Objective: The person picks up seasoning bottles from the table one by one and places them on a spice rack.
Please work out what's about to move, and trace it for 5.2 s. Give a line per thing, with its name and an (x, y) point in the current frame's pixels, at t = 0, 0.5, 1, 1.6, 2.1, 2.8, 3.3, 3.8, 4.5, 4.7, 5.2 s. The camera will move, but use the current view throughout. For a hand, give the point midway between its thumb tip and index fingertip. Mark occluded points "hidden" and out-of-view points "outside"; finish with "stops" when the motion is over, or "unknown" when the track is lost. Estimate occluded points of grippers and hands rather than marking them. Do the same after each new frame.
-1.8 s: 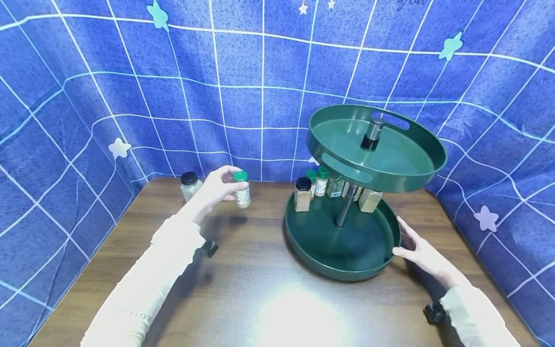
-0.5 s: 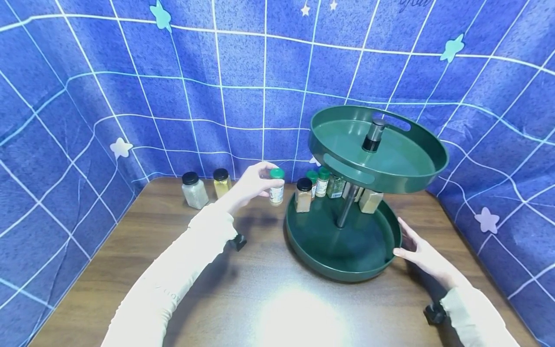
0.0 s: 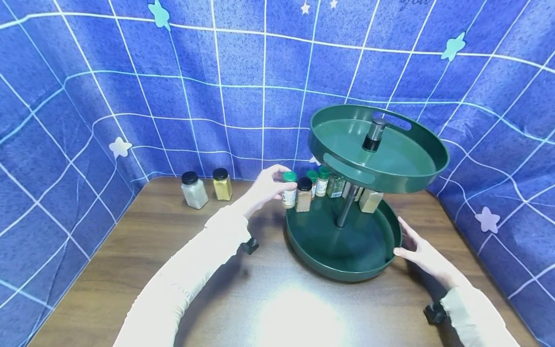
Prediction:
small white spice bottle with green cap: (289, 191) (297, 196) (295, 204) stops
left hand: (288, 180) (297, 186) (296, 194) (293, 198) (293, 198) (292, 197) (285, 188) (273, 179) (239, 164) (227, 160) (202, 160)

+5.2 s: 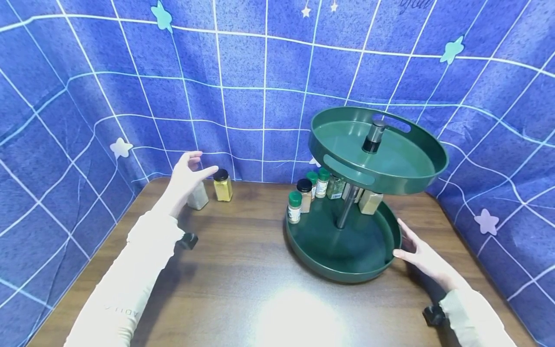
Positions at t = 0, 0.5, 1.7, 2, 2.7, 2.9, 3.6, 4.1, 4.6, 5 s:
white seasoning jar with black lid: (197, 195) (197, 195) (197, 195) (197, 195) (196, 191) (196, 191) (197, 190) (200, 189) (202, 191) (209, 192)
left hand: (202, 160) (191, 166) (186, 179) (187, 181) (187, 183) (187, 183) (187, 183) (190, 181) (193, 183) (201, 184)

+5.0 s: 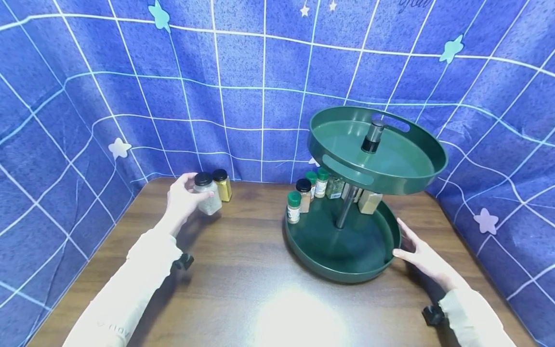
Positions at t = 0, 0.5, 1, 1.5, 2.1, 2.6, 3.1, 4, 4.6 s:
white seasoning jar with black lid: (207, 193) (216, 194) (227, 194) (243, 192) (263, 194) (279, 199) (292, 203) (300, 211) (300, 215)
left hand: (199, 184) (208, 185) (221, 184) (236, 183) (257, 183) (273, 189) (286, 194) (296, 203) (296, 207)

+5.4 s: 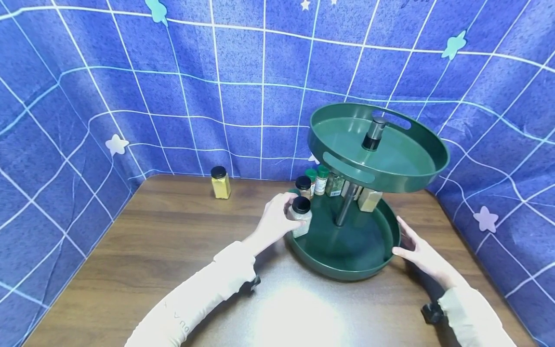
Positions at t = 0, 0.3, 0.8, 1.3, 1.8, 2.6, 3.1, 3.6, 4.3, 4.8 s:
left hand: (296, 210) (296, 210) (295, 211) (294, 213) (289, 209) (276, 191) (261, 174) (238, 163) (215, 163) (212, 169)

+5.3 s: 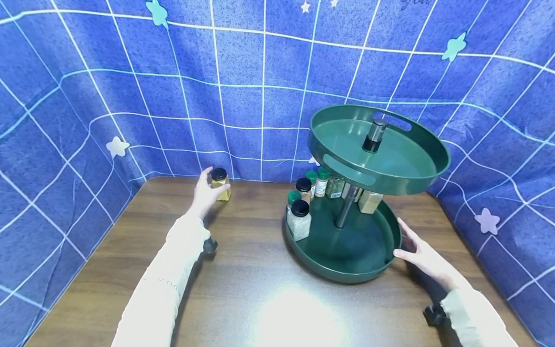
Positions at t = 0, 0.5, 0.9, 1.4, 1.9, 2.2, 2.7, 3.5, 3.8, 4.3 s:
yellow seasoning jar with black lid: (221, 184) (221, 184) (221, 184) (222, 184) (221, 185) (221, 185) (221, 187) (227, 190) (231, 192) (236, 195)
left hand: (214, 176) (216, 179) (217, 179) (217, 179) (216, 179) (215, 179) (216, 180) (224, 183) (227, 184) (234, 187)

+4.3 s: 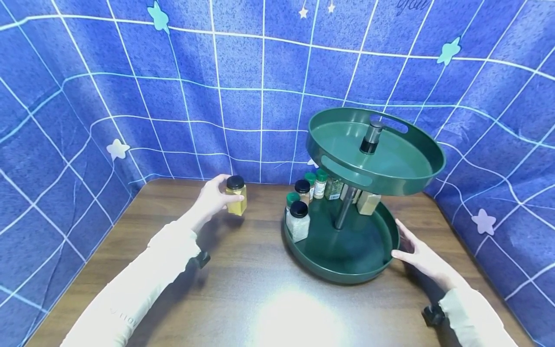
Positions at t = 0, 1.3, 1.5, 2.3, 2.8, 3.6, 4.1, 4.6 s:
yellow seasoning jar with black lid: (236, 196) (261, 205) (268, 207) (295, 216) (307, 224) (308, 230) (309, 235) hidden
left hand: (233, 188) (259, 199) (265, 202) (294, 207) (305, 219) (306, 226) (308, 232) unknown

